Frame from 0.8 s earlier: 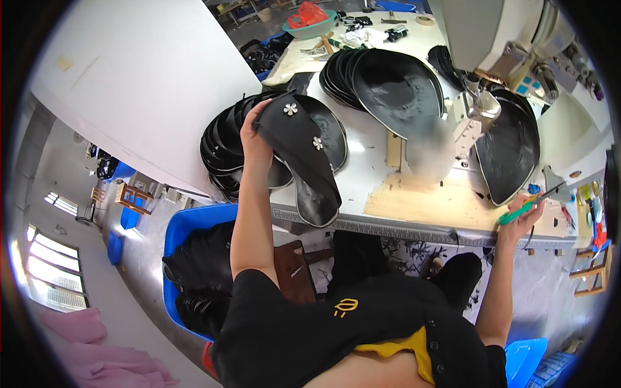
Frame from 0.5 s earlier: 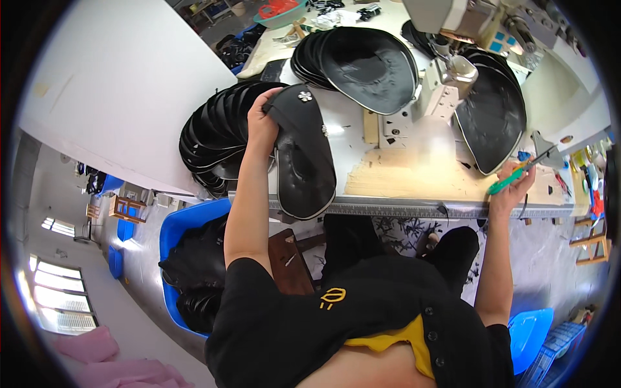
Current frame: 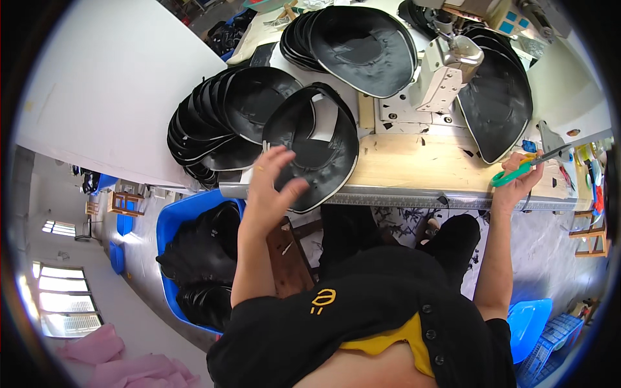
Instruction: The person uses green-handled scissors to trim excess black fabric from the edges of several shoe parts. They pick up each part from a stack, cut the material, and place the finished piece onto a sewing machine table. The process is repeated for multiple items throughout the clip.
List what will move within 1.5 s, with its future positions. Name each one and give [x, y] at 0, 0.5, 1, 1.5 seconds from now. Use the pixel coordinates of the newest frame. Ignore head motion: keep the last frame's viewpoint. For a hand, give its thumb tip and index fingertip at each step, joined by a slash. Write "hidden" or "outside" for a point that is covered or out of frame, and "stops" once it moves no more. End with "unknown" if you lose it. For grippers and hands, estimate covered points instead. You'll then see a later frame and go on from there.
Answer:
green-handled scissors: [524, 169] [527, 167] [527, 169] [454, 208]
black shoe upper with flower ornaments: [312, 155] [304, 137] [306, 146] [369, 171]
black shoe upper with flower ornaments: [298, 150] [302, 183] stops
left hand: [302, 186]/[290, 155] [276, 174]/[283, 168] [291, 195]/[289, 182] [375, 230]/[385, 222]
right hand: [514, 155]/[536, 150] [517, 155]/[538, 152] [520, 153]/[540, 151] [453, 208]/[462, 180]

